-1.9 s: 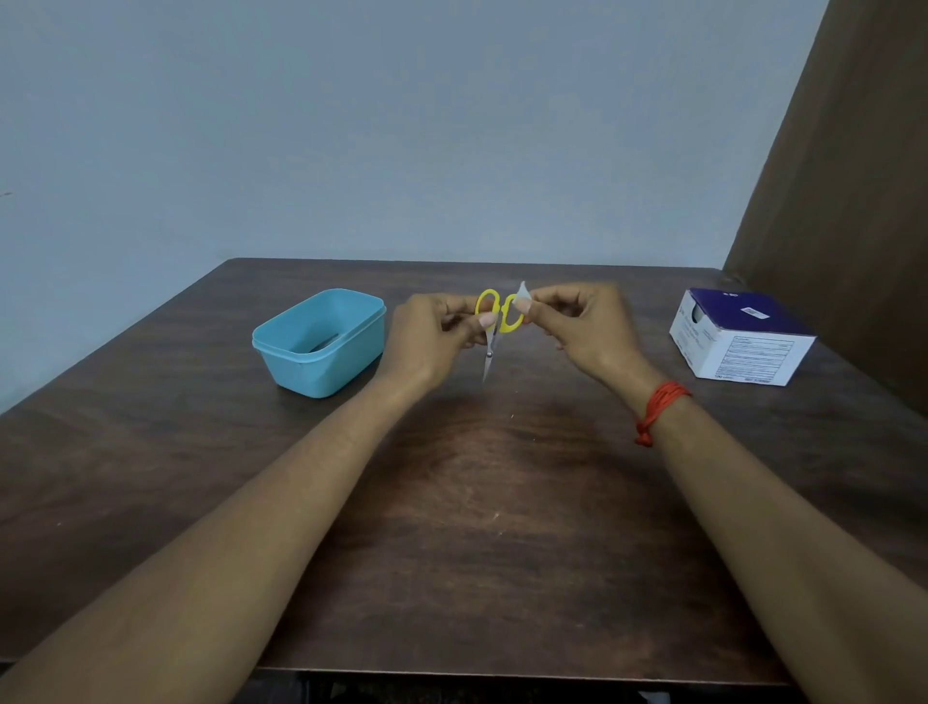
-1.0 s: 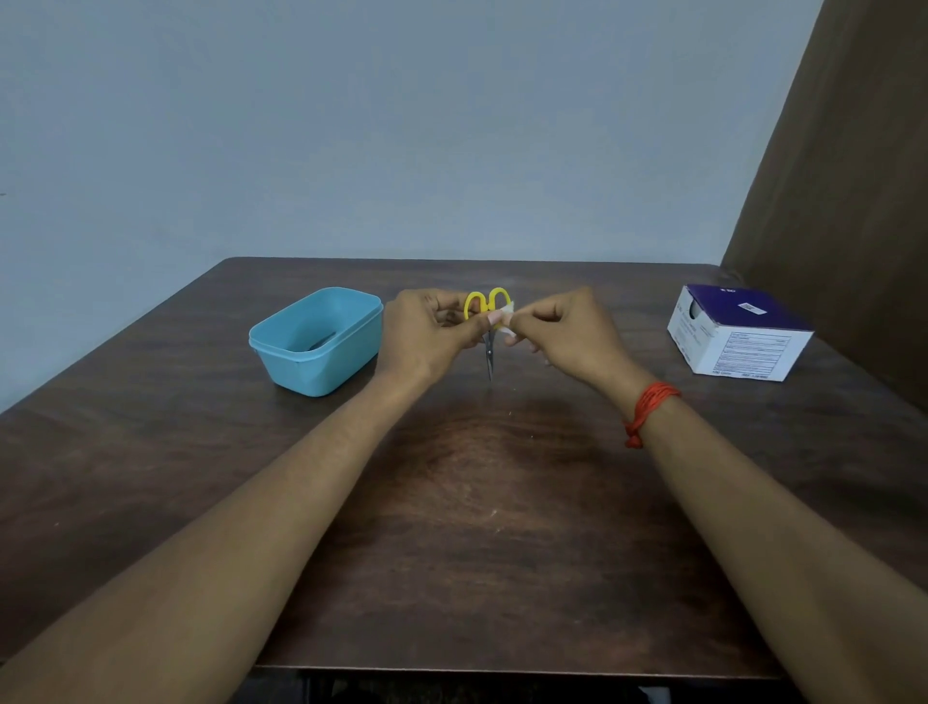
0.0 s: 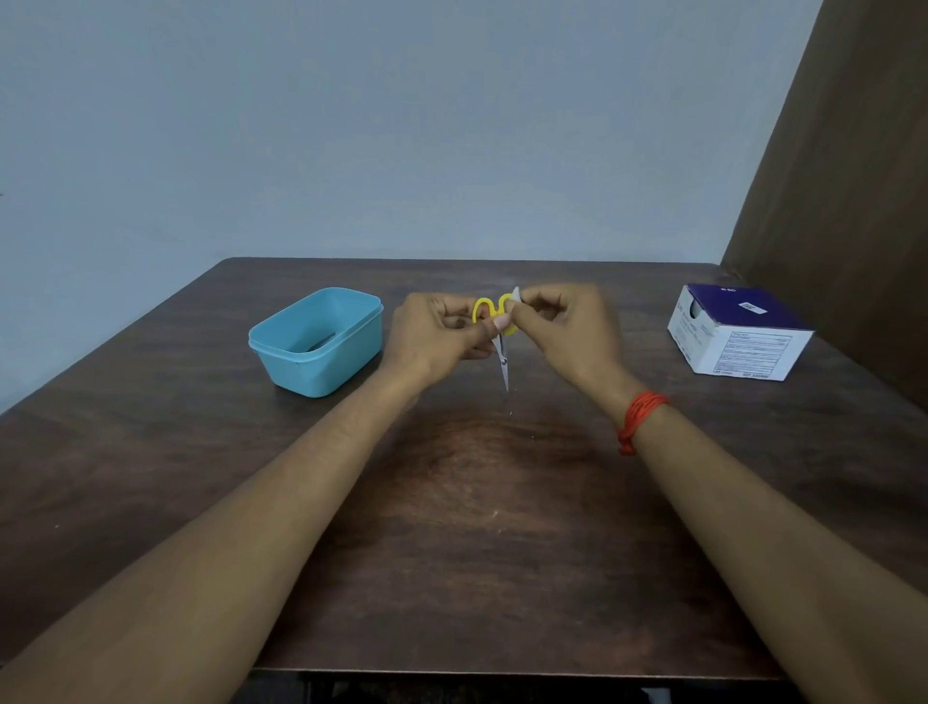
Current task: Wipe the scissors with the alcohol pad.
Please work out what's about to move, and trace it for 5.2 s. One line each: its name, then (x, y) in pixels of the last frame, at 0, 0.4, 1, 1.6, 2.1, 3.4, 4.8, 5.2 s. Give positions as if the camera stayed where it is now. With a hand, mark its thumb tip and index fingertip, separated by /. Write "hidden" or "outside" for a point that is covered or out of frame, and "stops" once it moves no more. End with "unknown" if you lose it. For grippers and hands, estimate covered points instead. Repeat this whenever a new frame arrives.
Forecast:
yellow-handled scissors: (497, 332) (493, 318) (480, 302) (472, 304) (468, 306) (456, 293) (488, 299) (499, 312)
white alcohol pad: (513, 299) (509, 302) (500, 306) (495, 325) (492, 336) (495, 326) (529, 295) (512, 310)
left hand: (507, 317)/(500, 315) (499, 306)/(491, 304) (474, 290)/(480, 281) (466, 286)/(473, 273) (462, 285)/(471, 273) (439, 272)/(445, 260) (474, 310)/(468, 285) (491, 321)/(488, 309)
right hand: (510, 297)/(506, 315) (503, 295)/(497, 312) (495, 299)/(495, 313) (490, 322)/(495, 337) (487, 333)/(498, 348) (493, 324)/(498, 343) (529, 287)/(518, 297) (506, 305)/(501, 317)

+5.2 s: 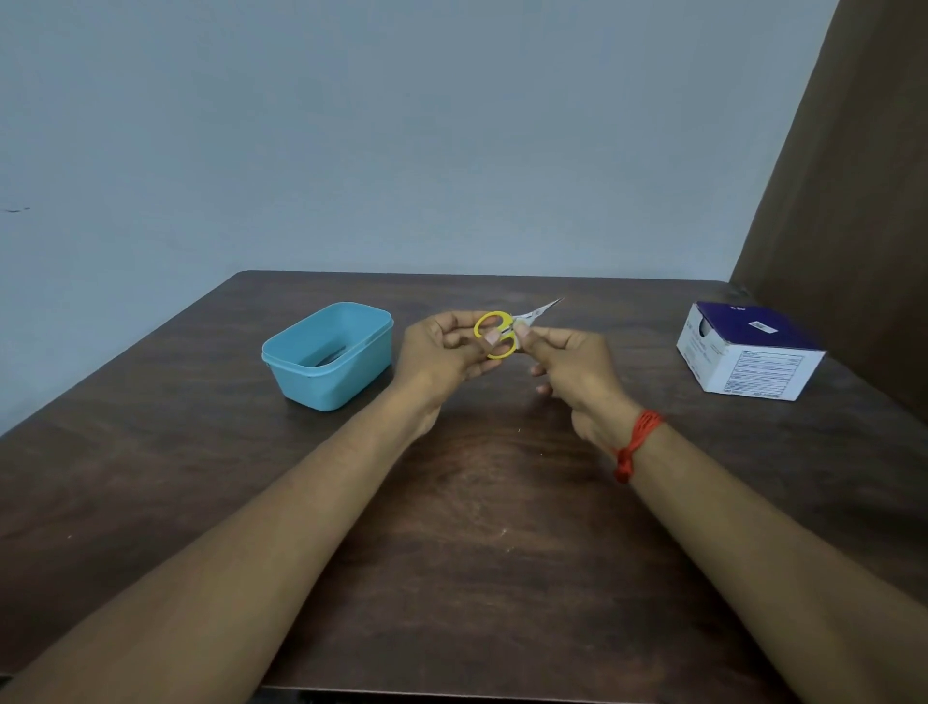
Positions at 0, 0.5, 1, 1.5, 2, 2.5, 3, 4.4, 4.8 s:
yellow-handled scissors: (509, 328) (513, 333) (521, 327) (494, 322) (472, 316) (500, 348) (496, 352) (504, 362) (499, 336)
white alcohol pad: (522, 327) (526, 326) (549, 306) (546, 314) (538, 324) (506, 353) (509, 346) (515, 344) (542, 328)
left hand: (501, 337)/(498, 325) (510, 343)/(499, 331) (512, 338)/(507, 323) (472, 315)/(484, 296) (438, 296)/(449, 285) (481, 318)/(499, 306) (477, 320)/(493, 311) (500, 390)/(517, 321) (494, 356)/(486, 316)
right hand: (516, 321)/(511, 333) (513, 321)/(516, 336) (538, 299)/(532, 314) (534, 302)/(532, 322) (539, 316)/(530, 327) (502, 346)/(503, 356) (504, 342)/(509, 339) (509, 340)/(514, 355) (542, 318)/(543, 334)

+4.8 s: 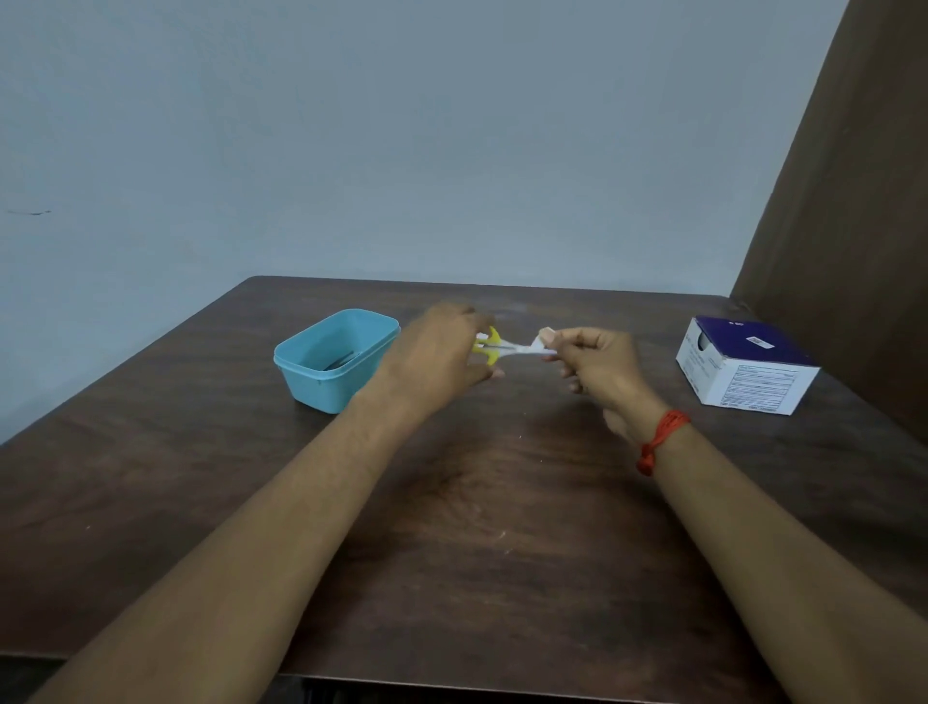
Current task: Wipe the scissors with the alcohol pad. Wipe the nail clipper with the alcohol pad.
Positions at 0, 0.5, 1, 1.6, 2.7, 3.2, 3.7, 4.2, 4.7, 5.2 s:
yellow-handled scissors: (502, 347) (345, 339) hidden hidden hidden (348, 357) stops
white alcohol pad: (544, 340) (526, 367) stops
left hand: (497, 366)/(490, 327) (344, 349)/(313, 316) (326, 342)/(328, 354) (346, 356)/(348, 366) (338, 351)/(346, 357) (364, 341)/(339, 347) (350, 348)/(347, 351) (340, 356)/(340, 349) (347, 324)/(346, 328) (343, 350)/(337, 346)
right hand: (544, 330)/(544, 346) (520, 360)/(527, 372) (520, 360)/(527, 374) (522, 358)/(529, 374) (521, 358)/(528, 374) (522, 361)/(530, 376) (527, 361)/(532, 375) (524, 361)/(529, 371) stops

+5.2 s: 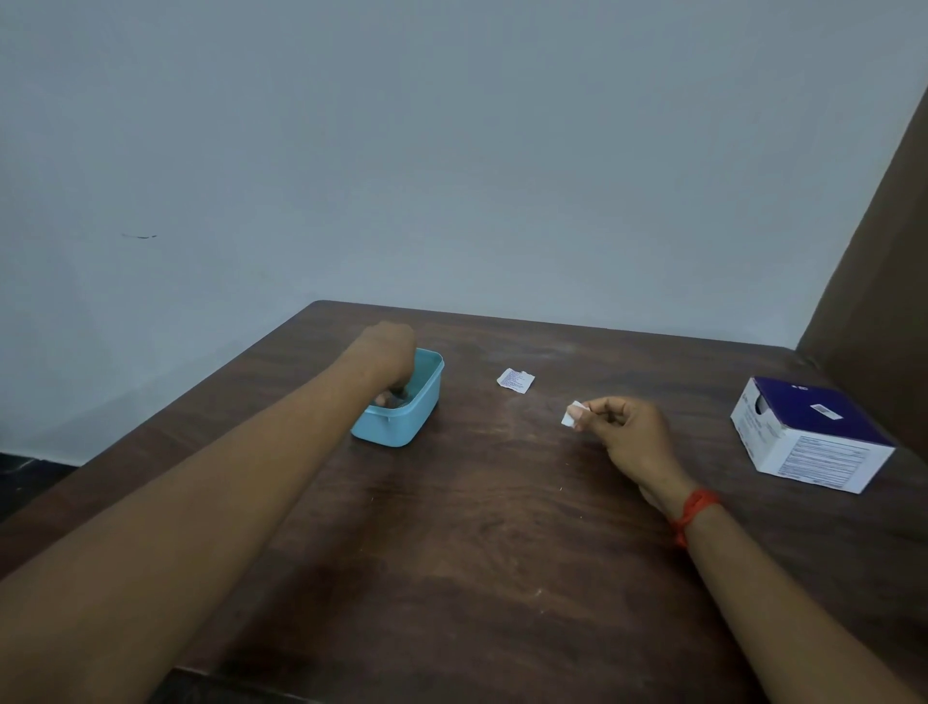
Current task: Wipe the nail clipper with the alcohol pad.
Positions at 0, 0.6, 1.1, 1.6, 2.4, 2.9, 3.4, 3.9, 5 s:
metal nail clipper: hidden hidden hidden (409, 409) (409, 409) (469, 400) (533, 391) (536, 397) (535, 417)
light blue plastic container: (397, 399) (397, 399) (397, 399) (436, 396) (524, 434) (531, 443) (442, 412) (385, 399) (385, 399)
left hand: (396, 384)/(391, 380) (390, 383)/(387, 385) (409, 347)/(375, 332) (407, 368)/(423, 372) (537, 382)/(541, 386) (546, 387)/(551, 388) (425, 371)/(424, 385) (450, 334)/(431, 322) (535, 425)/(550, 440)
right hand: (569, 408)/(573, 417) (568, 408)/(573, 420) (571, 407)/(577, 420) (568, 402)/(571, 404) (520, 435)/(511, 423) (527, 430)/(520, 420) (546, 391)/(549, 386) (547, 396)/(549, 390) (546, 413)/(551, 401)

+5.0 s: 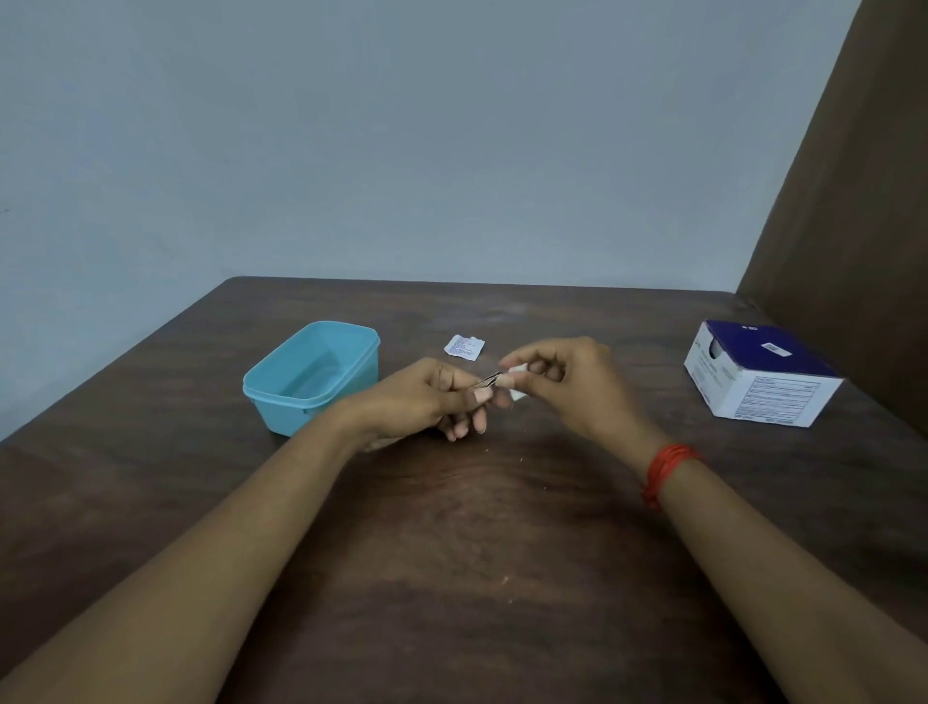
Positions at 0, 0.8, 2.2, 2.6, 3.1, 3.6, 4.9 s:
white alcohol pad: (516, 383) (507, 397) (539, 360) (515, 370) (520, 378) (529, 391) (513, 397)
metal nail clipper: (489, 383) (490, 379) (494, 363) (499, 375) stops
left hand: (489, 392)/(507, 407) (495, 408)/(482, 401) (489, 379)/(488, 381) (493, 383)/(504, 382) (490, 379)/(501, 375) (489, 382)/(496, 384) (490, 381)/(496, 381)
right hand: (500, 378)/(504, 364) (497, 383)/(498, 384) (535, 359)/(546, 348) (515, 377)/(518, 371) (515, 378)/(517, 367) (520, 391)/(525, 393) (505, 396)/(517, 397)

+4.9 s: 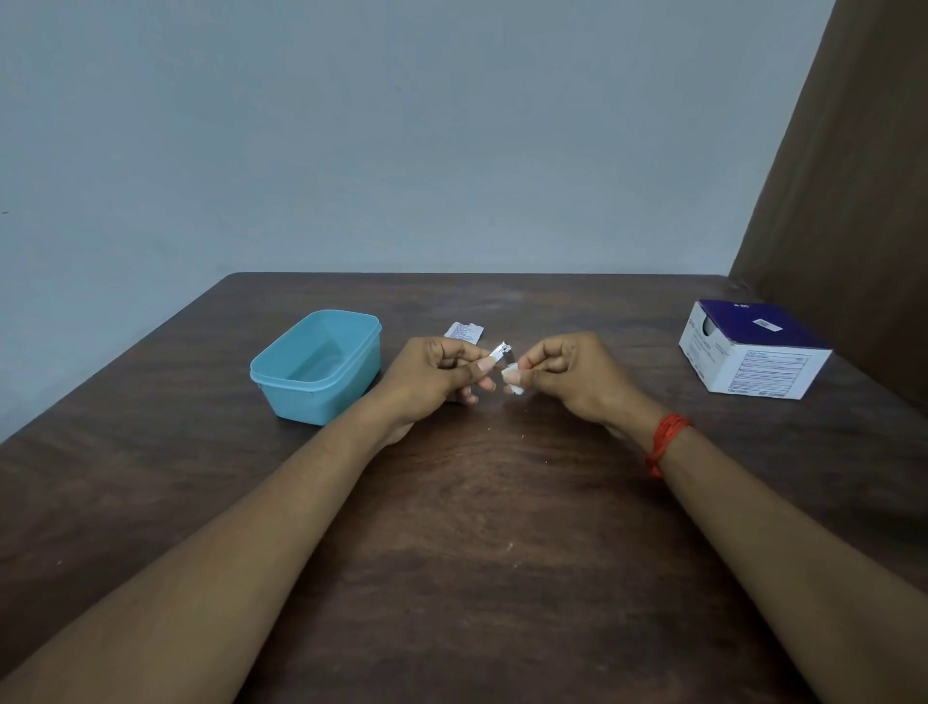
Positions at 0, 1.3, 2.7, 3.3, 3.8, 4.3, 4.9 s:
white alcohol pad: (512, 377) (523, 345) (513, 346) (512, 342) (513, 349) (512, 356) (518, 339)
metal nail clipper: (499, 354) (493, 352) (506, 361) (511, 368) (513, 373) (515, 377) (521, 383)
left hand: (489, 362)/(496, 363) (485, 359)/(496, 373) (499, 365)/(497, 364) (502, 370)/(502, 369) (502, 374)/(503, 373) (501, 378)/(504, 376) (509, 388)/(507, 385)
right hand: (504, 376)/(516, 377) (521, 345)/(519, 343) (509, 347)/(511, 343) (509, 339)/(511, 338) (508, 348)/(513, 348) (511, 358)/(514, 356) (512, 338)/(514, 341)

